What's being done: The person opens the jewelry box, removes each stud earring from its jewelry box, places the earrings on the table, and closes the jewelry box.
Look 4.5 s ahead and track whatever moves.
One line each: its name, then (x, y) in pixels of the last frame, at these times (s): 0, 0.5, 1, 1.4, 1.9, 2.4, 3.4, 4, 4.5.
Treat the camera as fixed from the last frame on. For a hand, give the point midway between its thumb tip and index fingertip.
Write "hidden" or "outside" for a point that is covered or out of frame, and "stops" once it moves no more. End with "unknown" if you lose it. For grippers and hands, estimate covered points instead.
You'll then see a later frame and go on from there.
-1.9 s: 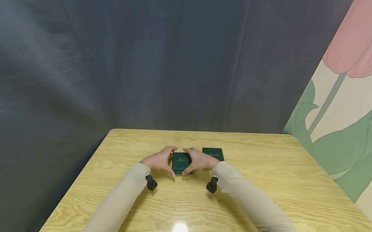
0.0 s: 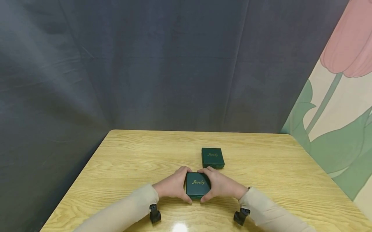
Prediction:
right hand: (202, 185) (202, 185) (203, 185) (203, 185) (197, 187) stops

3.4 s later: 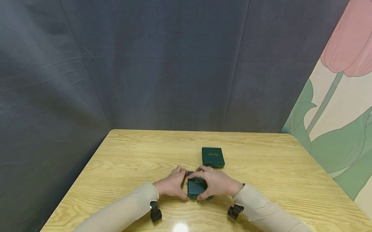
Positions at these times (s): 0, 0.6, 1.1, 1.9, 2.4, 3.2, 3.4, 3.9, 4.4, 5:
green jewelry box lid with gold lettering: (199, 184) (199, 183) (199, 183) (200, 183) (200, 179) (229, 137) (235, 140) (242, 150) stops
right hand: (196, 188) (196, 188) (197, 188) (197, 187) (197, 182) (227, 136) (233, 137) (240, 147) (240, 150) (237, 138)

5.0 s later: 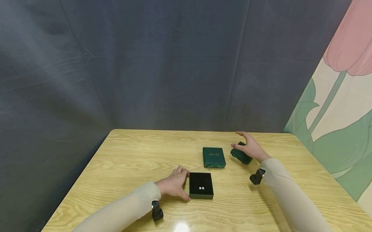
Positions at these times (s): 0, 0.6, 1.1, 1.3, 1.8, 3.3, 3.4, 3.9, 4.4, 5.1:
right hand: (238, 139) (220, 147) (207, 174) (205, 182) (205, 186) (206, 189) (206, 189) (206, 189) (207, 188) (208, 184)

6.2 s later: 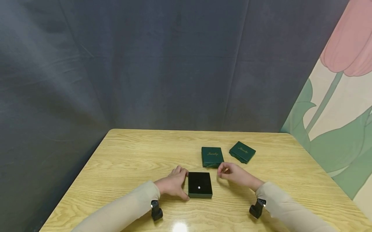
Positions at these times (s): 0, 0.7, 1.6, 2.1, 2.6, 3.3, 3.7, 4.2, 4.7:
right hand: (222, 174) (221, 178) (220, 180) (220, 181) (220, 180) (218, 169) (210, 174) (204, 181) (203, 186)

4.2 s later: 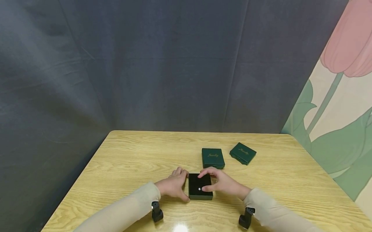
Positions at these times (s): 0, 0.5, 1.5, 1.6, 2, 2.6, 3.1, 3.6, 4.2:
pearl stud earring: (199, 189) (199, 189) (199, 189) (199, 189) (199, 189) (200, 188) (202, 181) (216, 172) (221, 180)
right hand: (205, 183) (203, 187) (203, 190) (203, 190) (203, 189) (204, 188) (207, 179) (220, 173) (225, 179)

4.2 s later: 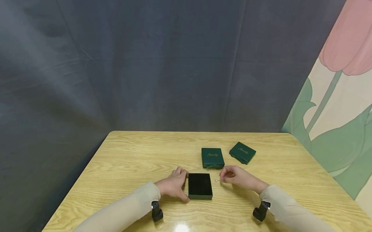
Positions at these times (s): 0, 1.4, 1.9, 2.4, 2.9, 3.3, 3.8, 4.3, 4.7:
right hand: (225, 179) (222, 184) (222, 184) (222, 183) (228, 167) (242, 133) (243, 144) (240, 151) (241, 151)

